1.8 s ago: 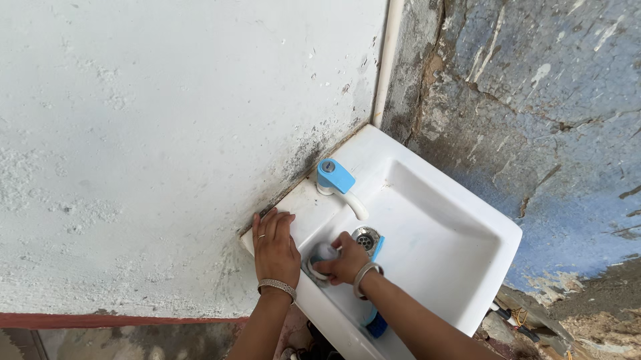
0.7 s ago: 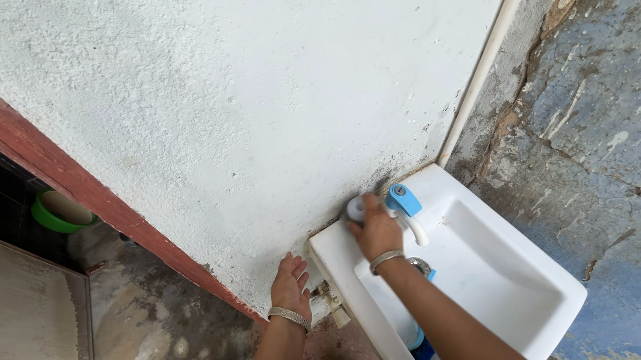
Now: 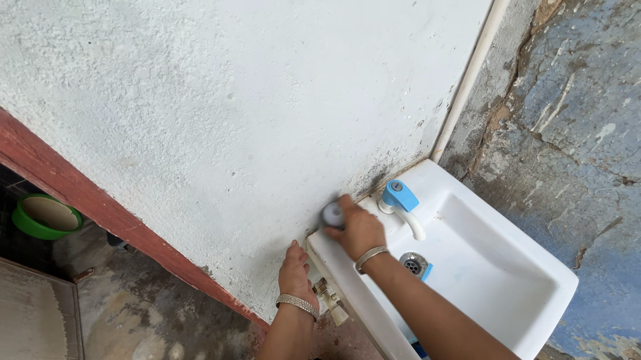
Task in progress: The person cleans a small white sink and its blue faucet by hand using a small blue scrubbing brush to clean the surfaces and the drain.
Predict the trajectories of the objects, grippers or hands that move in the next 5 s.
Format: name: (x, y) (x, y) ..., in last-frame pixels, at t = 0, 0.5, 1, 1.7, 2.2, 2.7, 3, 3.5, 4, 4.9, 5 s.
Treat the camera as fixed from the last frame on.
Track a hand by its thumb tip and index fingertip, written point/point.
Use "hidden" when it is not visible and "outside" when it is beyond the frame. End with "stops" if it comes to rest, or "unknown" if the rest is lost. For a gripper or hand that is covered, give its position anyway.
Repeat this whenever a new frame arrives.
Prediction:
round grey palm scrub brush: (334, 214) (372, 238) (383, 224) (379, 218) (377, 218) (456, 192) (429, 206) (444, 175) (411, 176) (399, 183) (419, 170)
left hand: (295, 243)/(300, 249) (364, 253)/(371, 214) (381, 244)/(377, 213) (375, 236)/(370, 207) (380, 237)/(370, 202) (419, 203)/(414, 173) (413, 212)/(397, 189) (411, 215)/(390, 181) (416, 217)/(389, 175) stops
right hand: (328, 231)/(342, 208) (393, 221)/(383, 213) (413, 222)/(397, 195) (412, 229)/(398, 197) (412, 226)/(401, 189) (444, 208)/(453, 175) (425, 220)/(423, 191) (435, 192)/(442, 158) (405, 192)/(418, 173) (399, 194)/(402, 177) (407, 192)/(419, 170)

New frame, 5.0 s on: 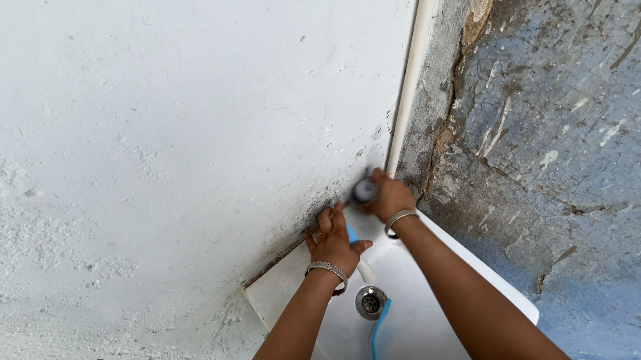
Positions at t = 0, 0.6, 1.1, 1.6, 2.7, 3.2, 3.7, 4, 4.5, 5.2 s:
round grey palm scrub brush: (364, 191) (389, 179) (362, 187) (368, 233) (412, 268) (411, 281) stops
blue long-handled scrubbing brush: (374, 337) (374, 337) (374, 337) (374, 337) (374, 337) (375, 349) (418, 230) (381, 187) (358, 205) (358, 200)
left hand: (368, 244)/(335, 200) (367, 241)/(333, 199) (366, 243)/(333, 198) (368, 242)/(336, 196) (371, 235)/(366, 230) (370, 258)/(368, 234) (327, 240)/(322, 221) (312, 239)/(308, 227) (300, 241)/(306, 225) (308, 237)/(317, 219)
right hand: (358, 211)/(370, 185) (378, 194)/(395, 172) (359, 205)/(370, 181) (369, 246)/(380, 217) (413, 284)/(415, 253) (390, 342)/(371, 340) (422, 239)/(420, 229) (393, 197)/(382, 187) (364, 210)/(358, 203) (358, 207)/(351, 204)

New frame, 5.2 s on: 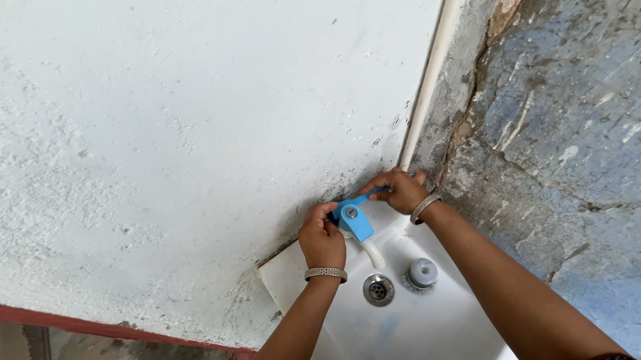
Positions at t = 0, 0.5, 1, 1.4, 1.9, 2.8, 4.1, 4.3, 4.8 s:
blue long-handled scrubbing brush: (373, 192) (384, 188) (365, 200) (376, 205) (410, 211) (362, 311) (370, 304) (367, 295) (347, 313)
left hand: (324, 224)/(333, 207) (314, 223)/(324, 203) (326, 217)/(336, 198) (345, 212)/(348, 200) (369, 223)/(370, 207) (329, 271)/(333, 259) (314, 275)/(317, 264) (312, 274)/(316, 265) (318, 273)/(323, 263)
right hand: (373, 199)/(366, 196) (381, 194)/(371, 191) (376, 206)/(364, 203) (382, 210)/(373, 207) (422, 213)/(414, 206) (369, 317)/(353, 299) (359, 336)/(347, 312) (369, 343)/(352, 307) (357, 325)/(356, 323)

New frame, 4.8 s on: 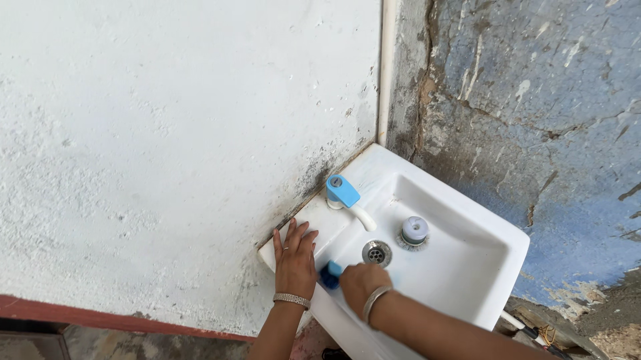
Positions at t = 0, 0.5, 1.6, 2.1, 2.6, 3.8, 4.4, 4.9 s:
blue long-handled scrubbing brush: (343, 277) (332, 271) (334, 274) (337, 280) (338, 271) (417, 250) (402, 206) (405, 184)
left hand: (311, 245)/(315, 235) (314, 243)/(316, 235) (312, 243)/(314, 235) (312, 243)/(314, 236) (311, 240)/(313, 233) (329, 221)/(327, 211) (372, 202)/(360, 192) (372, 198)/(363, 190)
right hand: (354, 288)/(354, 287) (340, 292)/(342, 292) (350, 292)/(351, 291) (348, 299)/(351, 293) (358, 283)/(359, 279) (415, 241)/(417, 247) (416, 214)/(410, 209) (419, 183)/(420, 190)

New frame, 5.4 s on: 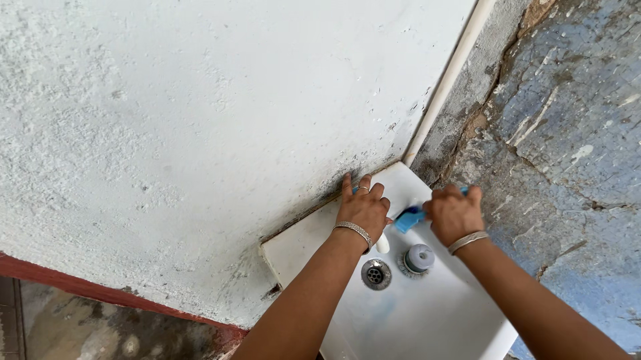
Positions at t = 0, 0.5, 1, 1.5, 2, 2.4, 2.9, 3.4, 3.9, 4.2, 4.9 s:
blue long-handled scrubbing brush: (423, 213) (416, 222) (414, 218) (408, 221) (406, 220) (434, 195) (406, 207) (379, 219) (390, 199) (384, 198) (419, 186)
left hand: (390, 222)/(381, 208) (390, 226)/(382, 211) (389, 221)/(380, 209) (387, 221)/(380, 209) (384, 219)/(377, 209) (378, 226)/(380, 192) (376, 226)/(377, 178) stops
right hand: (430, 221)/(428, 224) (424, 217)/(421, 217) (420, 220)/(419, 223) (419, 227)/(421, 228) (409, 221)/(410, 216) (447, 200)/(443, 196) (428, 217)/(420, 208) (391, 229)/(379, 209) (398, 212)/(385, 200) (397, 213)/(387, 200) (419, 197)/(419, 183)

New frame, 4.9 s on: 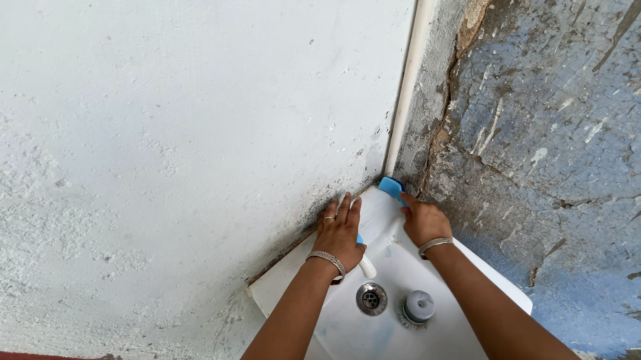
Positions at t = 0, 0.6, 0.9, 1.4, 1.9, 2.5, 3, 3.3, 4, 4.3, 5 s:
blue long-handled scrubbing brush: (402, 198) (382, 236) (375, 252) (412, 224) (402, 213) (380, 210) (400, 194) (375, 208) (374, 238) (381, 233) (398, 229)
right hand: (402, 209)/(401, 195) (394, 257)/(387, 237) (381, 269)/(376, 249) (415, 235)/(415, 220) (407, 228)/(403, 213) (387, 228)/(379, 212) (404, 204)/(400, 188) (385, 219)/(375, 205) (385, 244)/(380, 230) (395, 244)/(393, 230) (406, 238)/(403, 226)

